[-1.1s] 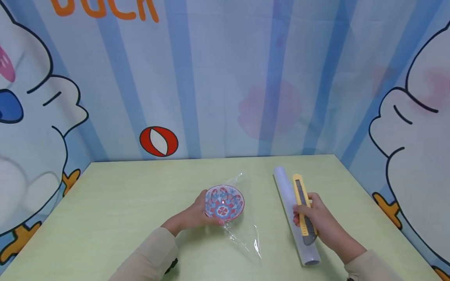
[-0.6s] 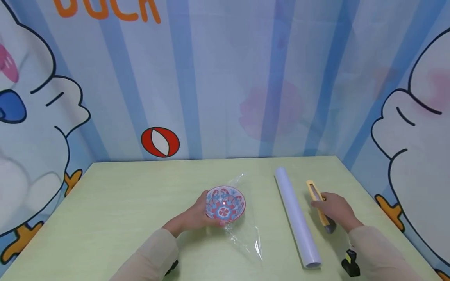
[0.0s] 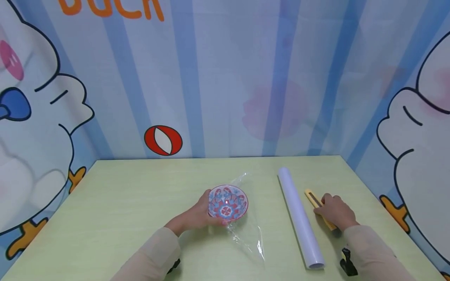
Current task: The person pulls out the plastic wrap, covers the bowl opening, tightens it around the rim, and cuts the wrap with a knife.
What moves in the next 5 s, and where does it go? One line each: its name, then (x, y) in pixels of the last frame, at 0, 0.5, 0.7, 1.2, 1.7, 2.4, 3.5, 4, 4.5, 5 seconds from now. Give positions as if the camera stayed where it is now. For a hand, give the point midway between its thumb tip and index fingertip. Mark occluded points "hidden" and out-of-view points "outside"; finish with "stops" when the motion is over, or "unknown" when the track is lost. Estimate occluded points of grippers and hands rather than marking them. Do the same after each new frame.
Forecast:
right hand: (312, 203) (286, 172) (269, 169) (241, 172) (244, 185) (243, 201) (247, 189) (244, 192) (247, 199) (247, 230)

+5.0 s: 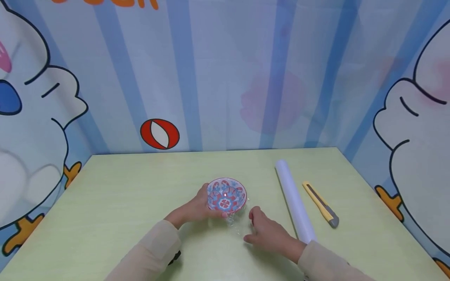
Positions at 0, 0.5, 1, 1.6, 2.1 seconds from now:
clear plastic wrap sheet: (236, 211) (235, 204) (231, 200) (230, 198) hidden
right hand: (245, 222) (251, 210) (243, 197) (244, 193) unknown

